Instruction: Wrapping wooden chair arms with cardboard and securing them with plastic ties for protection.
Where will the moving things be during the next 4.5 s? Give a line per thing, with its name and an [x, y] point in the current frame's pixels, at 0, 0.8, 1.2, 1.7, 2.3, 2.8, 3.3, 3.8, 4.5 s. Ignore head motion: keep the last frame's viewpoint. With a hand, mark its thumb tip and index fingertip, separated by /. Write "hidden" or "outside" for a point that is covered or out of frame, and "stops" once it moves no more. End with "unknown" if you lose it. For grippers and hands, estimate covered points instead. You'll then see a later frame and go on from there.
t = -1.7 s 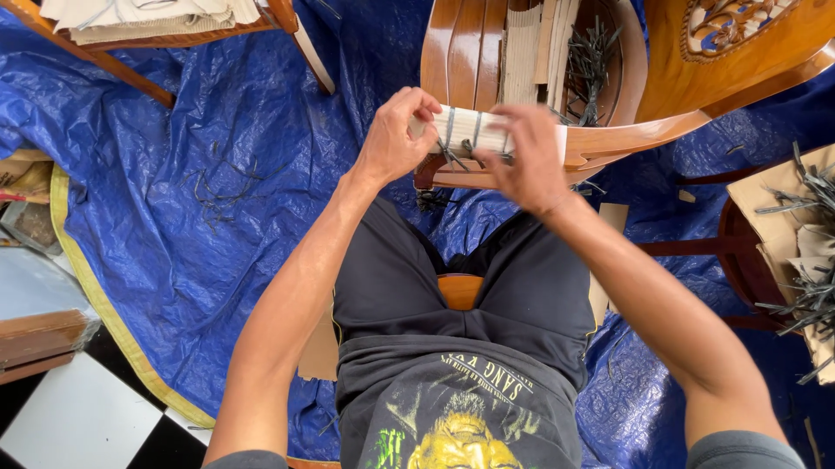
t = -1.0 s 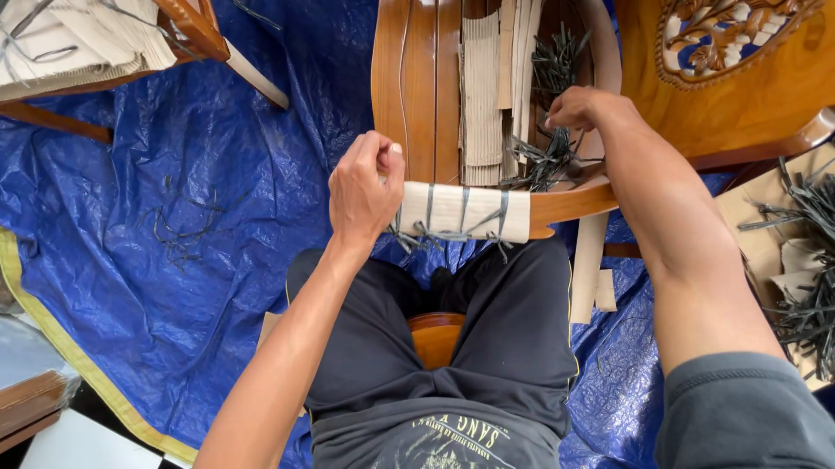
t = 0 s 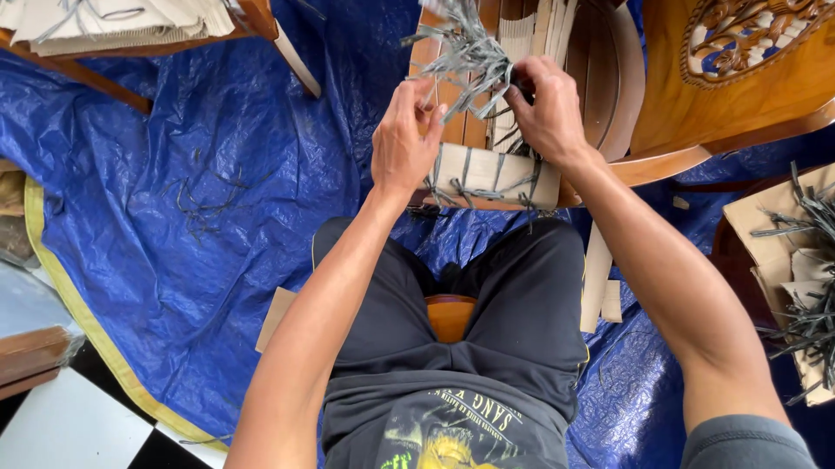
bundle of dark gray plastic ties: [472, 55] [466, 81] [467, 75] [468, 73] [529, 55] [549, 80] [573, 112] stops
single dark gray plastic tie: hidden hidden hidden hidden [441, 89] [391, 118] [455, 206] [419, 237] [417, 196]
left hand: [439, 110]/[426, 88] [453, 106]/[424, 85] [441, 109]/[429, 108] [453, 112]/[442, 117] [358, 87]/[368, 99] [372, 120]/[372, 129] [393, 126]/[391, 141] [402, 174]/[394, 177] [397, 175]/[410, 186]
right hand: [507, 86]/[518, 72] [500, 107]/[504, 98] [503, 106]/[511, 98] [503, 104]/[512, 100] [544, 95]/[553, 92] [541, 70]/[551, 44] [437, 154]/[429, 163] [448, 225]/[426, 234] [413, 200]/[401, 208]

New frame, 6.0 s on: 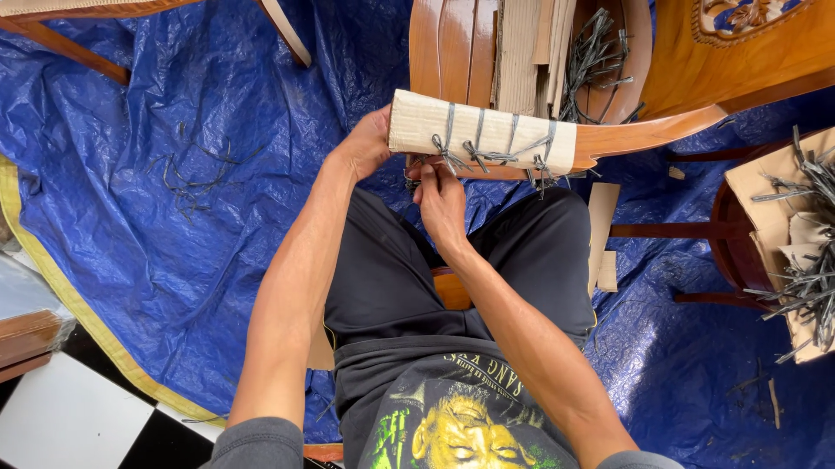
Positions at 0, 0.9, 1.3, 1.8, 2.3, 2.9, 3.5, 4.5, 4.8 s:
single dark gray plastic tie: [419, 162] [406, 97] [409, 121] [417, 128] [420, 139] [419, 150] [421, 148] [434, 129] [432, 133]
left hand: [414, 120]/[423, 114] [400, 100]/[397, 95] [411, 121]/[409, 112] [411, 128]/[408, 123] [437, 147]/[414, 135] [422, 146]/[415, 141] [415, 144]/[414, 133] [423, 180]/[420, 182] [419, 175]/[415, 181]
right hand: [427, 164]/[414, 176] [405, 149]/[413, 153] [405, 101]/[421, 95] [409, 113]/[419, 109] [413, 122]/[422, 118] [422, 150]/[430, 143] [430, 150]/[429, 140] [432, 105]/[447, 102] [446, 113]/[464, 92]

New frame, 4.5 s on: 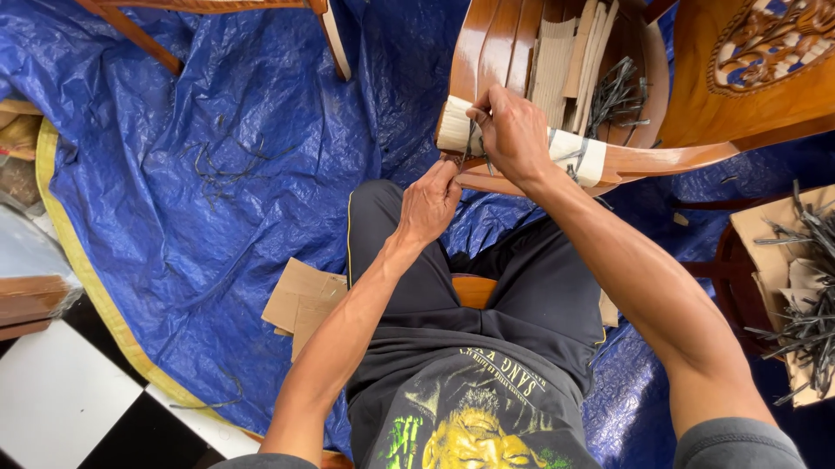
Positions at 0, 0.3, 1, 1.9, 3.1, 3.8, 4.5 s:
left hand: [453, 178]/[450, 180] [450, 172]/[446, 179] [458, 129]/[458, 125] [463, 130]/[463, 127] [461, 139]/[463, 131] stops
right hand: [470, 113]/[484, 112] [485, 118]/[502, 102] [463, 160]/[465, 145] [471, 154]/[475, 148] [470, 147]/[474, 147] [477, 134]/[486, 140] [469, 146]/[475, 141]

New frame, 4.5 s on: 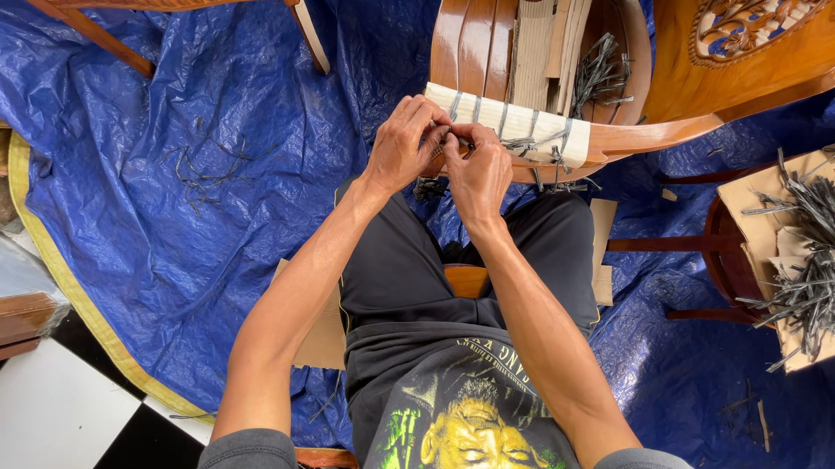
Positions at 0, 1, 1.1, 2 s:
right hand: [450, 135]/[456, 129] [453, 137]/[461, 144] [454, 141]/[463, 147] [582, 215]/[586, 215]

